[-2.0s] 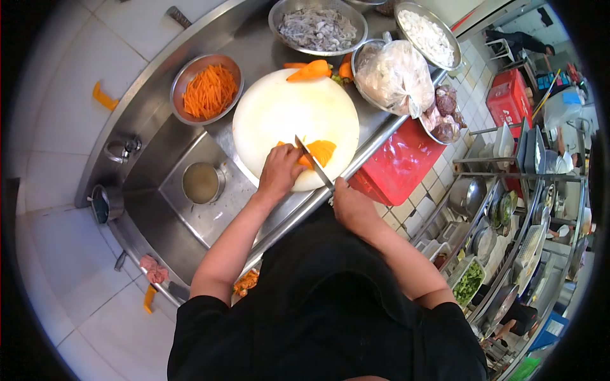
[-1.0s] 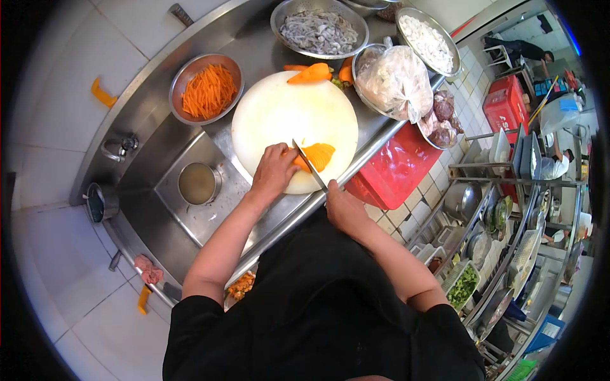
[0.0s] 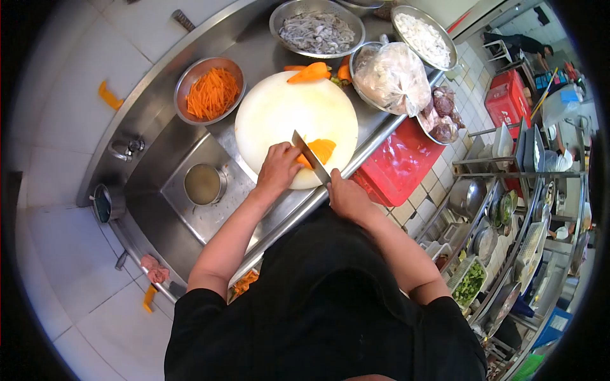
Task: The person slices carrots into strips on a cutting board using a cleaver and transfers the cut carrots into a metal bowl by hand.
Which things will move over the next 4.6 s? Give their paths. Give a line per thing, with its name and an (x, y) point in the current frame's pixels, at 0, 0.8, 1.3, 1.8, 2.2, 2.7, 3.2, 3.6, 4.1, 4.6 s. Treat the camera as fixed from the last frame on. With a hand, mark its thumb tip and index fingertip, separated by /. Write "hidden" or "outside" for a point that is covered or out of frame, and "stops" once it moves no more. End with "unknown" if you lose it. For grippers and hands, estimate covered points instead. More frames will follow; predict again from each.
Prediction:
left hand: (300, 165)/(299, 150) (301, 166)/(299, 150) (296, 162)/(296, 148) (295, 162)/(294, 150) (295, 160)/(294, 149) (294, 159)/(295, 149) (292, 156)/(293, 147) (291, 155)/(290, 150) stops
right hand: (330, 183)/(336, 179) (330, 189)/(333, 183) (334, 190)/(339, 187) (325, 183)/(332, 179) (336, 194)/(340, 188) (324, 187)/(331, 181) (332, 191)/(338, 185) (327, 183)/(332, 178) (330, 189)/(336, 185) (326, 181)/(332, 178)

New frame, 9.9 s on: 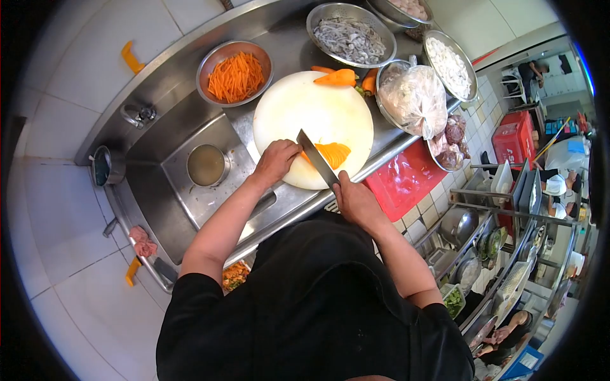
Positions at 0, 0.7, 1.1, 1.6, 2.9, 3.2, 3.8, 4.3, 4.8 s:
steel cleaver with wooden handle: (318, 160) (317, 161) (316, 159) (311, 158) (344, 119) stops
left hand: (298, 153)/(300, 147) (297, 154)/(300, 148) (295, 155)/(300, 149) (296, 155)/(300, 149) (337, 167)/(332, 134) (340, 167)/(333, 138) (336, 172)/(330, 143) (343, 165)/(334, 142) (339, 165)/(337, 145)
right hand: (337, 184)/(343, 181) (334, 186)/(340, 183) (334, 183)/(340, 180) (328, 180)/(334, 177) (366, 148)/(372, 136) (369, 149)/(369, 139) (349, 159)/(342, 145) (345, 156)/(338, 145) (346, 158)/(347, 151)

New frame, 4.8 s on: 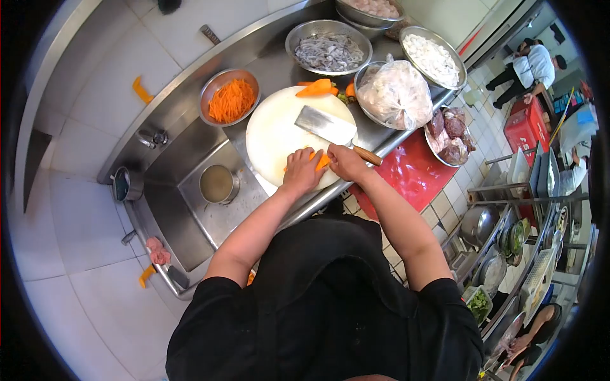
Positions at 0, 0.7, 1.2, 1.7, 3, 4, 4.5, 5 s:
steel cleaver with wooden handle: (327, 127) (327, 127) (328, 127) (334, 139) (332, 152) (331, 158) (324, 149) (324, 154)
sliced orange carrot: (315, 161) (315, 162) (309, 165) (307, 166) (304, 164) stops
left hand: (325, 167)/(321, 149) (324, 167)/(320, 147) (305, 184)/(289, 141) (309, 183)/(300, 148) (320, 168)/(318, 158) stops
right hand: (332, 160)/(332, 153) (328, 164)/(325, 152) (355, 149)/(353, 136) (356, 166)/(356, 157) (353, 172)/(357, 170) (351, 185)/(355, 182) (345, 171)/(348, 166) (346, 179)/(347, 174)

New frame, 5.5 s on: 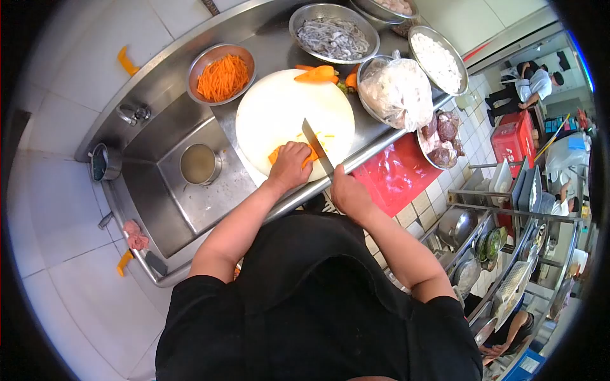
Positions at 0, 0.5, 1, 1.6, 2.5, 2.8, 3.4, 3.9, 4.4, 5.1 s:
steel cleaver with wooden handle: (318, 149) (316, 141) (315, 147) (311, 140) (311, 148) (313, 155) (308, 144) (306, 139) (307, 150) (302, 140)
left hand: (310, 160)/(309, 152) (311, 160)/(309, 152) (306, 157)/(308, 152) (306, 158)/(304, 154) (298, 155)/(298, 149) stops
right hand: (339, 180)/(341, 174) (338, 168)/(340, 162) (336, 178)/(337, 174) (332, 169)/(335, 164) (331, 183)/(333, 178) (331, 190)/(334, 183) (327, 175)/(331, 168) (325, 165)/(328, 159) (324, 179)/(329, 172) (323, 170)/(327, 164)

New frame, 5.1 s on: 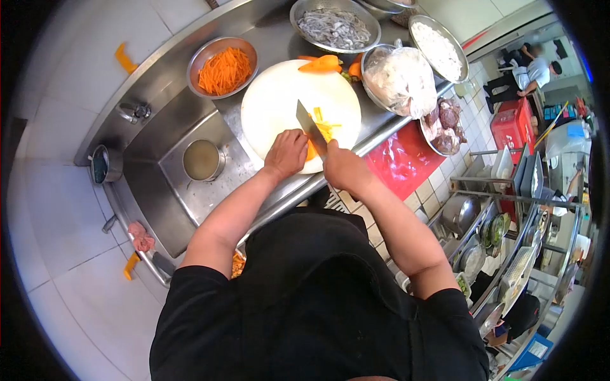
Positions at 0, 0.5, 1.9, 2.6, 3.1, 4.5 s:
steel cleaver with wooden handle: (312, 130) (314, 140) (313, 147) (309, 142) (310, 148) (303, 137)
sliced orange carrot: (311, 144) (311, 145) (300, 148) stops
left hand: (306, 144)/(305, 138) (306, 144)/(305, 137) (295, 154)/(297, 144) stops
right hand: (334, 159)/(338, 153) (334, 170)/(336, 163) (331, 179)/(335, 172) (329, 175)/(334, 166) (324, 181)/(331, 176) (320, 171)/(326, 164)

